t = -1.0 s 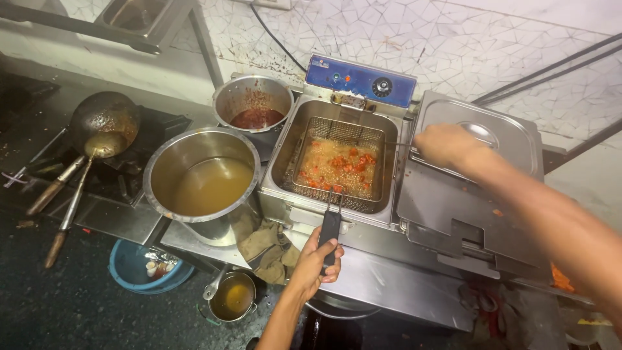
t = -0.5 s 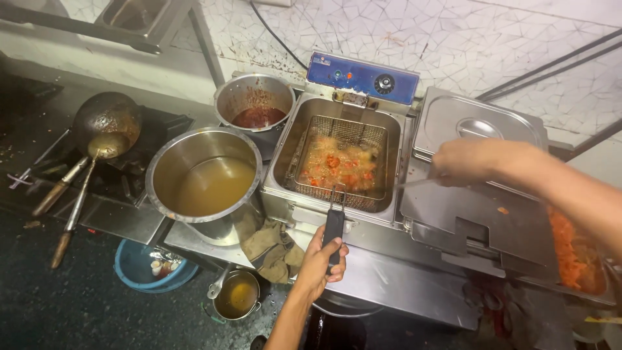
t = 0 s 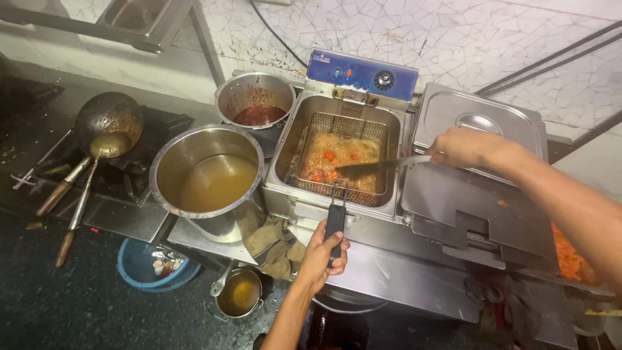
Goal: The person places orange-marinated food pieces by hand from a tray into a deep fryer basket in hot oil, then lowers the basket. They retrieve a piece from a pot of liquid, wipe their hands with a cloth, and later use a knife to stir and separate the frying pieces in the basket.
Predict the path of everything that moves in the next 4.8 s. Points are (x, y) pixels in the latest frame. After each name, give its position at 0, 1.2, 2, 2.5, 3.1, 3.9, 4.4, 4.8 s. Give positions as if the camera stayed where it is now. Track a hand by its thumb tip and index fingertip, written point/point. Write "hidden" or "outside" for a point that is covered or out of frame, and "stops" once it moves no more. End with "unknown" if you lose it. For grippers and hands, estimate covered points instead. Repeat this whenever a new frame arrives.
long metal spatula: (397, 163) (402, 150) (382, 183) (375, 204) (376, 205) (406, 193) (400, 200) (410, 197)
right hand: (437, 162)/(434, 161) (429, 162)/(425, 161) (418, 214)/(415, 209) (393, 263)/(393, 247) (402, 262)/(402, 242) (443, 250)/(440, 227) (441, 250)/(434, 228) (452, 246)/(444, 230)

